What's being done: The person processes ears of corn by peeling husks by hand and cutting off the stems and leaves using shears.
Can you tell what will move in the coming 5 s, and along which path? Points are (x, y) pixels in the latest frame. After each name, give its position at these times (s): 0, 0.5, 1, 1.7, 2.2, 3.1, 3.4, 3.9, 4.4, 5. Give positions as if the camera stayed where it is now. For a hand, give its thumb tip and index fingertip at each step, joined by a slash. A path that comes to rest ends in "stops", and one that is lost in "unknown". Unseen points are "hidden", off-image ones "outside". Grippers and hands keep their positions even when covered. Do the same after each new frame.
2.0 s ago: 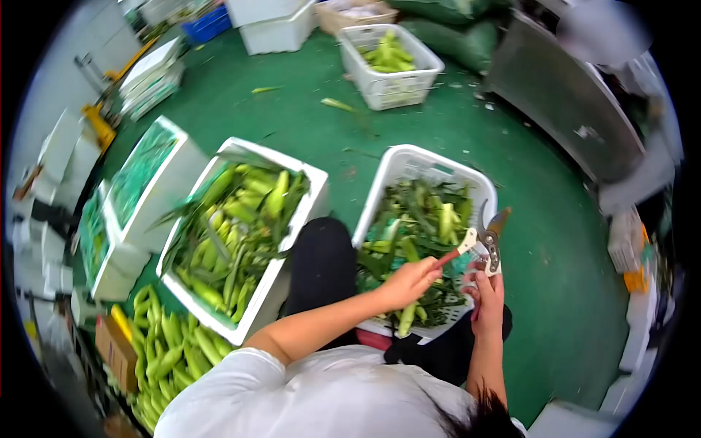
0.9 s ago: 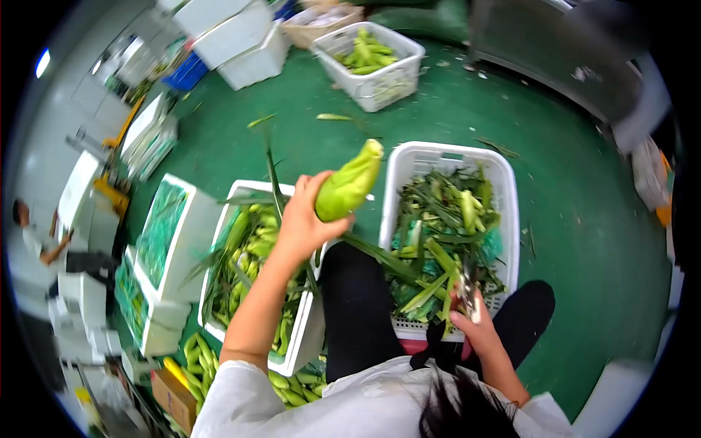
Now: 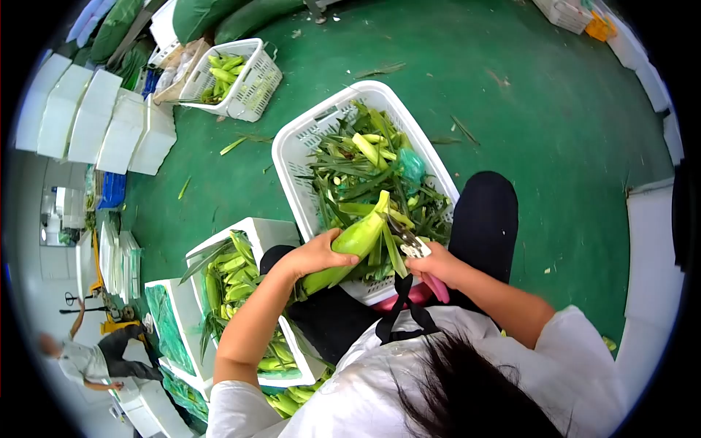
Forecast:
pruning shears with pink handles: (414, 245) (408, 238) (416, 252) (389, 252) (395, 264) (385, 246) (334, 310) (334, 307) (351, 289) (392, 235)
green ear of corn: (348, 245) (352, 243) (331, 252) (331, 278) (357, 249) (294, 327) outside outside hidden hidden
green ear of corn: hidden hidden hidden hidden hidden hidden hidden (254, 342) (237, 337) (332, 256)
left hand: (358, 262)/(347, 237) (347, 266)/(372, 231) (305, 238)/(334, 219) (343, 295)/(340, 270) (368, 270)/(346, 242) (275, 320)/(305, 305) outside (260, 346)/(259, 343) (233, 340)/(231, 332) (340, 271)/(332, 242)
right hand: (407, 264)/(411, 267) (399, 273)/(395, 242) (407, 275)/(408, 260) (387, 280)/(381, 242) (386, 288)/(380, 269) (380, 258)/(371, 254) (335, 324)/(330, 315) (335, 323)/(332, 307) (348, 310)/(341, 290) (382, 267)/(386, 212)

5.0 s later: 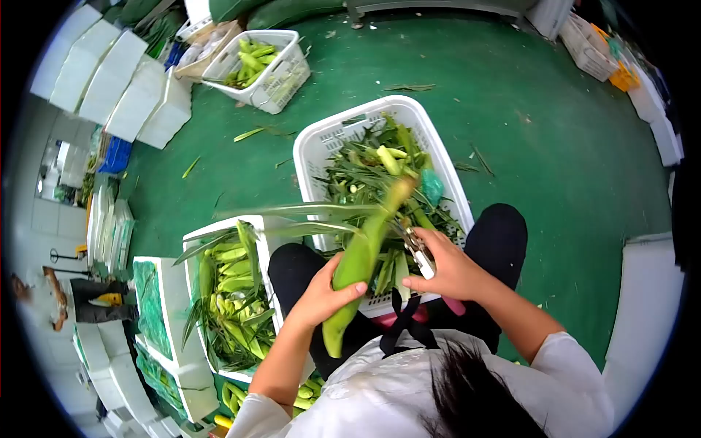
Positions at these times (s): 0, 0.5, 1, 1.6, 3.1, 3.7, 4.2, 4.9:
pruning shears with pink handles: (419, 254) (430, 265) (431, 265) (387, 274) (430, 277) (439, 254) (332, 164) (414, 178)
green ear of corn: (356, 266) (360, 283) (360, 285) (321, 265) hidden hidden hidden hidden
bunch of corn husks and leaves: hidden hidden hidden hidden (381, 194) (381, 194) (356, 176) (403, 195)
left hand: (365, 283)/(355, 251) (358, 284)/(363, 262) (367, 283)/(368, 262) (310, 267)/(295, 247) (317, 197)/(316, 188) (348, 189)/(347, 182) (340, 372)/(342, 370) (246, 272)/(247, 267)
right hand: (406, 284)/(415, 230) (421, 291)/(416, 280) (419, 290)/(412, 282) (371, 293)/(373, 271) (427, 285)/(414, 278) (428, 278)/(424, 270) (326, 177)/(327, 157) (415, 196)/(409, 199)

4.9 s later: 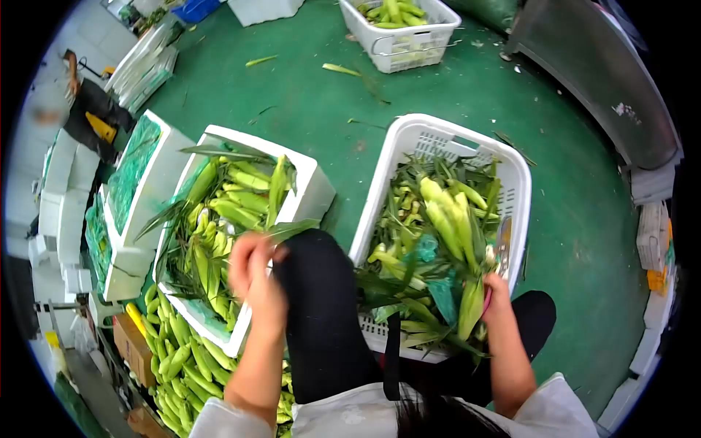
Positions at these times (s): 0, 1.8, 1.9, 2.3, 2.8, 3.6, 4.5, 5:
pruning shears with pink handles: (496, 261) hidden hidden (461, 302) (428, 354) (492, 339) (461, 327) (530, 299)
green ear of corn: hidden (212, 284) (212, 284) (212, 284) (197, 293) (434, 344) (407, 297) (400, 312)
bunch of corn husks and leaves: (460, 252) hidden hidden (457, 255) (472, 277) stops

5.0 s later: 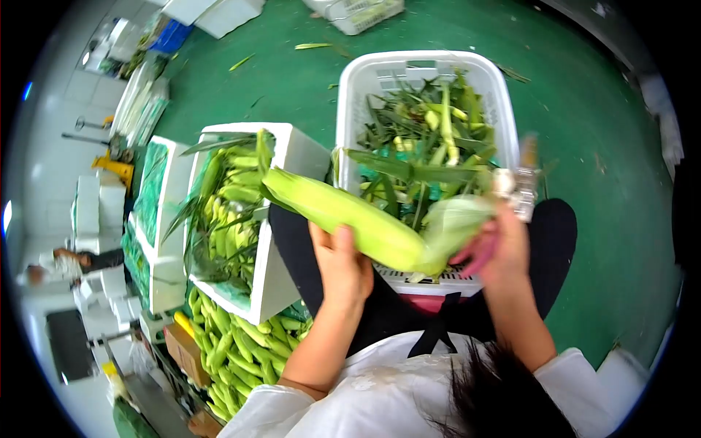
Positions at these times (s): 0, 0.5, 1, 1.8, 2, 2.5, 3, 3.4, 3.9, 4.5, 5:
pruning shears with pink handles: (517, 192) (436, 266) (457, 266) (440, 281) (434, 276) (430, 275) (403, 263) (388, 247) (476, 251) (457, 267) (465, 269)
green ear of corn: (348, 221) (370, 224) (380, 253) (261, 375) (266, 436) hidden hidden hidden hidden hidden hidden
green ear of corn: hidden hidden hidden hidden hidden (217, 232) (211, 230) (303, 234) (374, 254) (410, 263) (412, 226)
left hand: (336, 226)/(339, 199) (397, 242)/(354, 201) (371, 258)/(391, 232) (235, 372)/(250, 360) outside (219, 238)/(211, 239) (221, 241)/(209, 237) (295, 270)/(273, 225) (386, 255)/(380, 253) (409, 255)/(404, 250) (382, 216)/(406, 206)
right hand: (502, 193)/(494, 194) (419, 297)/(427, 252) (446, 288)/(435, 264) (441, 284)/(434, 268) (424, 278)/(420, 261) (403, 287)/(402, 270) (398, 296)/(389, 268) (378, 281)/(385, 215) (463, 271)/(468, 266) (439, 297)/(437, 266) (449, 294)/(454, 261)

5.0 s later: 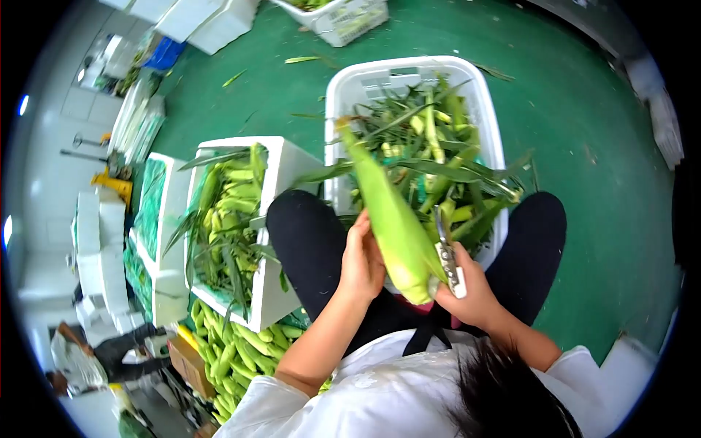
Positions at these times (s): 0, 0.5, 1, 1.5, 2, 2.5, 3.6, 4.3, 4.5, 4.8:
pruning shears with pink handles: (449, 263) (463, 245) (473, 226) (424, 241) (445, 270) (407, 295) (518, 409) (469, 234) (450, 234) (441, 242)
green ear of corn: (394, 224) (323, 239) (319, 244) (365, 243) (358, 273) (241, 391) hidden hidden hidden hidden
green ear of corn: hidden hidden hidden hidden hidden hidden hidden (397, 213) (392, 244) (380, 256)
left hand: (365, 216)/(388, 206) (292, 225)/(317, 191) (290, 219)/(322, 194) (372, 271)/(352, 225) (357, 302)/(370, 256) (239, 399)/(251, 389) (344, 144)/(343, 143) (391, 274)/(365, 218) (383, 300)/(368, 246) (375, 301)/(364, 250)
right hand: (435, 288)/(438, 256) (452, 261)/(461, 235) (445, 246)/(451, 224) (412, 273)/(413, 217) (440, 304)/(419, 277) (400, 314)/(393, 298) (531, 401)/(529, 397) (461, 266)/(468, 205) (451, 261)/(442, 211) (436, 264)/(433, 252)

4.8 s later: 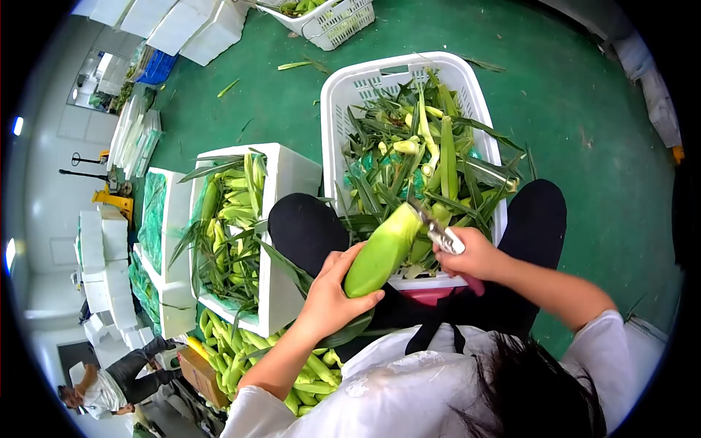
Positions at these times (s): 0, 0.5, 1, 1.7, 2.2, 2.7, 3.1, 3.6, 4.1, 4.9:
pruning shears with pink handles: (441, 234) (444, 172) (446, 234) (449, 254) (452, 278) (425, 286) (424, 268) (437, 271) (397, 263) (496, 237)
green ear of corn: (382, 252) (322, 238) (412, 237) (393, 253) (388, 265) (257, 337) hidden hidden hidden hidden
green ear of corn: hidden hidden hidden hidden hidden hidden (242, 263) (246, 260) (306, 257) (450, 254)
left hand: (380, 296)/(366, 247) (312, 259)/(349, 237) (396, 270)/(393, 234) (396, 290)/(380, 246) (379, 282)/(399, 251) (235, 340)/(255, 321) (228, 387)/(230, 378) (254, 270)/(244, 269) (315, 300)/(294, 253) (424, 263)/(464, 228)
right hand: (438, 256)/(434, 245) (443, 188)/(444, 161) (416, 253)/(425, 231) (440, 281)/(435, 248) (447, 312)/(428, 289) (425, 315)/(415, 279) (429, 302)/(412, 275) (435, 300)/(423, 279) (389, 294)/(383, 233) (494, 269)/(462, 238)

